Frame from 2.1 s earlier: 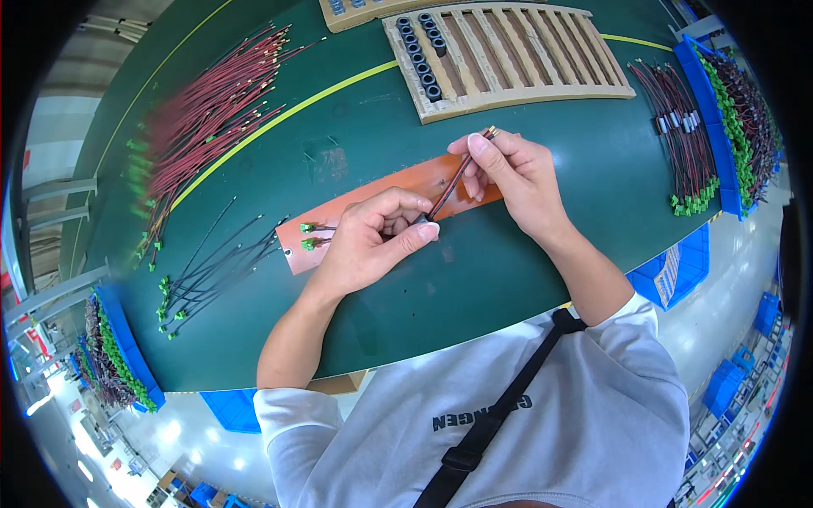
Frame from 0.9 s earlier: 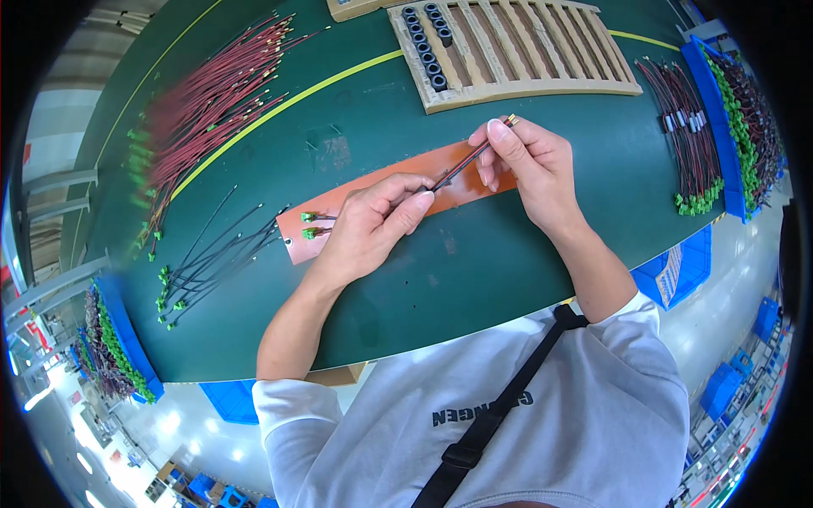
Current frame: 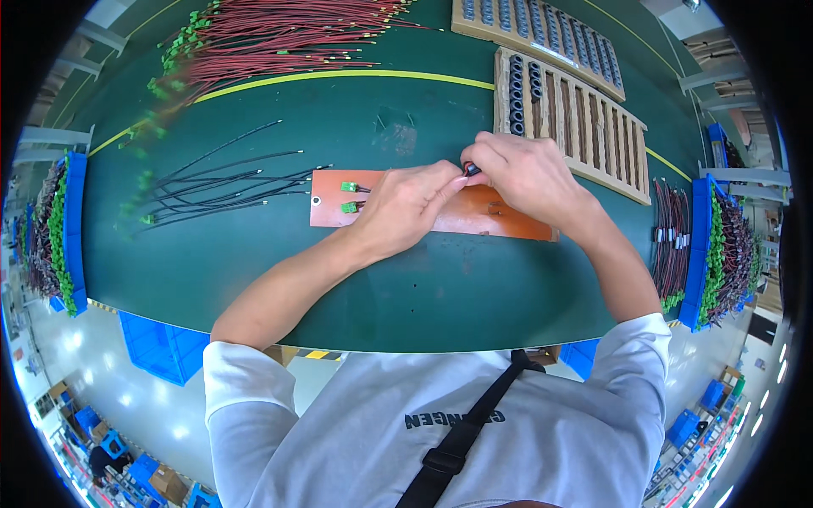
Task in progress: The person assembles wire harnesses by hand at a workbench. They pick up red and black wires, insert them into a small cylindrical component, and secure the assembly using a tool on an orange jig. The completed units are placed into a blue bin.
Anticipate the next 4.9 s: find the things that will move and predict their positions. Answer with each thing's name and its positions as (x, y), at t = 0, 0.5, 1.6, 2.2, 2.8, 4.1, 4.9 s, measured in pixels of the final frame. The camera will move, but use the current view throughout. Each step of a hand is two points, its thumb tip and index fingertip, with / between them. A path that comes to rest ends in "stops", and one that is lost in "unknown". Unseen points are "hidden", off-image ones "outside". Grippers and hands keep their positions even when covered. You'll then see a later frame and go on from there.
red and black wire harness with ferrite core: (470, 169) (487, 184) (484, 197) (473, 208) (470, 215) (464, 215) (476, 226)
left hand: (460, 186)/(459, 182) (461, 193)/(463, 179) (468, 212)/(474, 165) (471, 218)/(490, 191) (468, 225)/(482, 206) (462, 232)/(474, 201) (476, 243)/(477, 225)
right hand: (475, 180)/(482, 166) (485, 194)/(480, 169) (492, 206)/(502, 176) (522, 188)/(504, 182) (517, 186)/(497, 185) (545, 174)/(522, 185) (540, 223)/(504, 233)

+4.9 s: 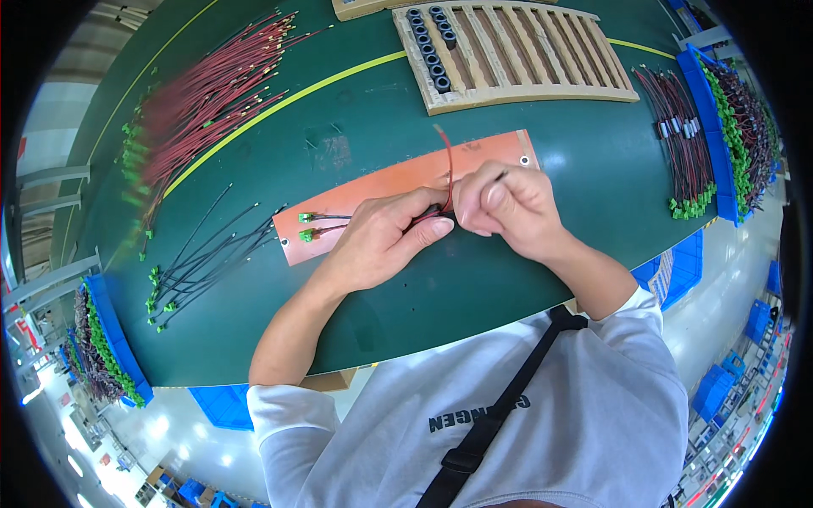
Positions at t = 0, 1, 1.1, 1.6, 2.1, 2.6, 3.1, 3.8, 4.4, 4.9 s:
red and black wire harness with ferrite core: (432, 211) (422, 209) (419, 215) (421, 210) (424, 213) (423, 202) (423, 195) (419, 192) (437, 203) (465, 174)
left hand: (445, 225)/(446, 204) (437, 224)/(445, 206) (443, 230)/(447, 206) (443, 228)/(441, 198) (445, 232)/(441, 196) (432, 215)/(438, 186) (433, 211)/(436, 184) (412, 202)/(392, 202) (432, 221)/(424, 218) (459, 249)/(448, 221)
right hand: (490, 184)/(459, 208) (479, 164)/(456, 135) (464, 186)/(440, 169) (468, 190)/(445, 169) (458, 171)/(443, 181) (488, 126)/(477, 159) (493, 131)/(482, 159) (455, 173)/(443, 180) (472, 175)/(447, 175) (480, 158)/(455, 145)

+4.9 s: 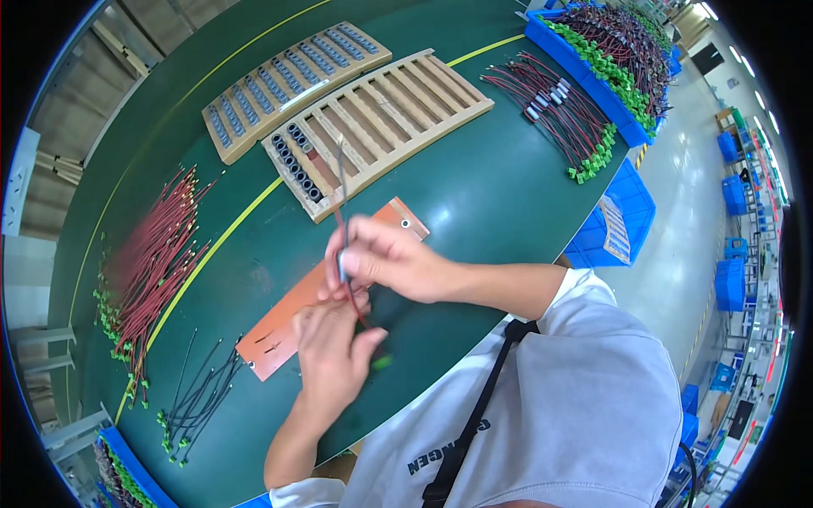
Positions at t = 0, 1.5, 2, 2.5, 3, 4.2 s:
red and black wire harness with ferrite core: (346, 267) (591, 111) (598, 114) hidden hidden hidden
dark cylindrical ferrite core: (313, 154) (313, 154) (313, 154) (314, 140) (318, 124) (317, 122)
left hand: (377, 322)/(361, 303) (397, 326)/(393, 318) (402, 326)/(398, 317) (394, 342)/(388, 336) (155, 336)/(152, 324) (106, 437)/(101, 431)
right hand: (350, 250)/(331, 247) (594, 108)/(586, 98) (594, 105)/(591, 99) (311, 143)/(320, 128) (317, 124)/(326, 116) (318, 121)/(326, 116)

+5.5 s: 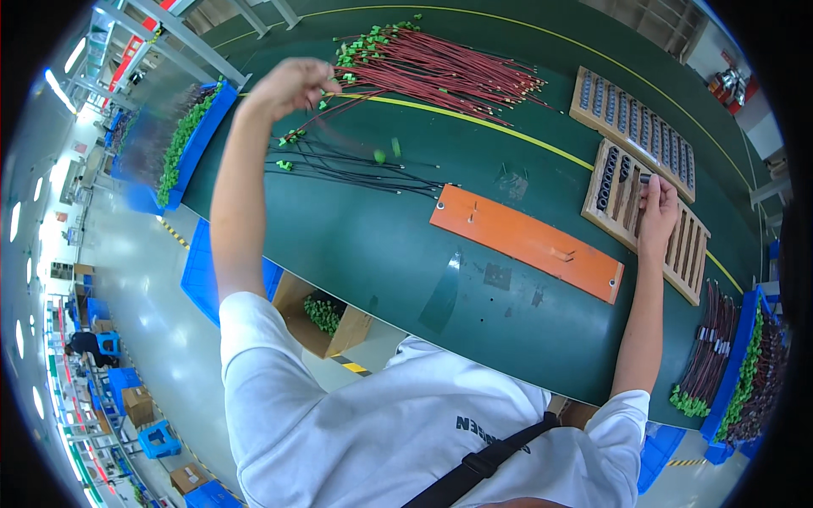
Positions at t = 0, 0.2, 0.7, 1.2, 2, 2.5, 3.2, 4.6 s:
dark cylindrical ferrite core: (648, 179) (641, 176) (655, 185) (611, 227) (623, 232) (580, 226) (528, 212) (520, 213)
red and black wire pair with green connectors: (333, 109) (322, 157) (396, 66) (500, 210) (541, 220) (596, 233) (545, 223) (545, 232)
left hand: (325, 72)/(331, 74) (316, 100)/(319, 105) (410, 50)/(416, 50) (548, 228)/(550, 227) (539, 226)/(547, 209) (541, 223)/(537, 221) (461, 210)/(473, 198) (456, 229)/(463, 211)
right hand: (654, 179)/(650, 178) (647, 176)/(643, 176) (657, 187)/(652, 183) (613, 232)/(601, 216) (638, 236)/(613, 223) (591, 221)/(562, 210) (542, 211)/(516, 206) (525, 217)/(507, 213)

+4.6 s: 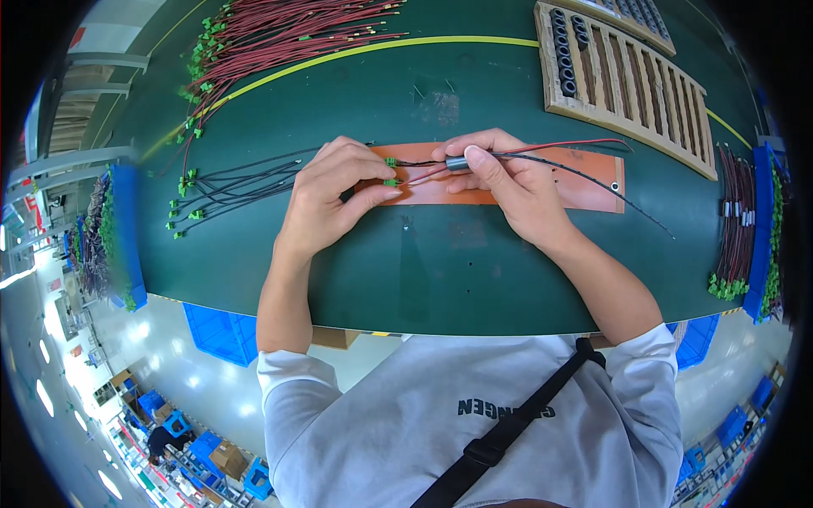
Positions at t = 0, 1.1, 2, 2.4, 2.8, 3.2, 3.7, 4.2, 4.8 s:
dark cylindrical ferrite core: (457, 163) (447, 174) (446, 176) (456, 172) stops
red and black wire pair with green connectors: (508, 155) (493, 151) (366, 138) (410, 101) (402, 102) (406, 117) (420, 130) (405, 127) (420, 127)
left hand: (394, 195)/(390, 172) (411, 200)/(429, 186) (282, 140)/(287, 123) (401, 184)/(386, 170) (387, 172)/(375, 162) (397, 198)/(378, 191) (413, 215)/(402, 213) (401, 201)/(382, 202) (431, 198)/(418, 209)
right hand: (473, 149)/(447, 150) (445, 181)/(431, 170) (443, 172)/(444, 174) (452, 143)/(447, 165) (454, 140)/(447, 161) (452, 138)/(447, 160) (454, 135)/(447, 158) (453, 137)/(446, 159) (451, 147)/(446, 154)

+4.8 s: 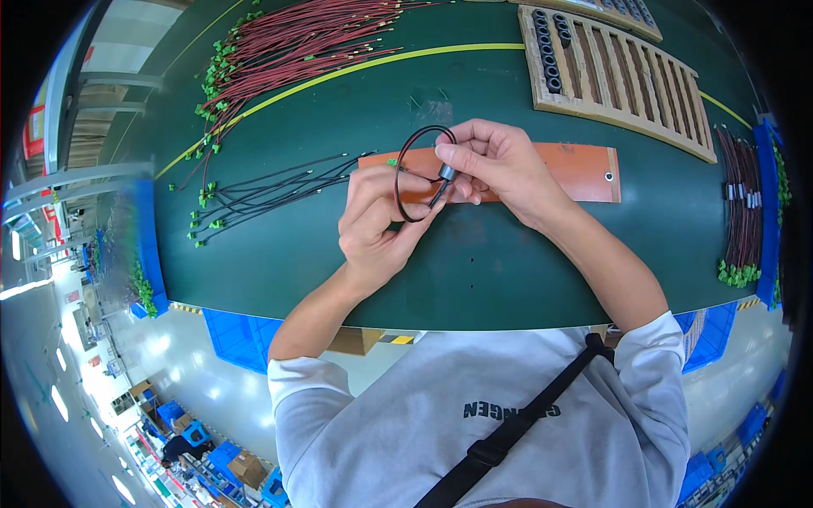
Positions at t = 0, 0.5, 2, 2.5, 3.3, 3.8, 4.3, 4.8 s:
dark cylindrical ferrite core: (448, 170) (450, 163) (490, 172) (487, 173) (490, 173) (478, 173) (477, 165) (497, 167)
red and black wire pair with green connectors: (414, 135) (422, 151) (501, 173) (500, 175) (516, 173) (498, 170) (496, 166) (506, 172)
left hand: (429, 199)/(416, 210) (459, 182)/(442, 151) (522, 177)/(523, 179) (520, 178)/(523, 181) (514, 160)/(518, 157) (462, 199)/(469, 191) (457, 177)/(463, 164) (489, 176)/(489, 164)
right hand: (443, 151)/(441, 158) (460, 141)/(456, 152) (544, 173)/(538, 171) unknown

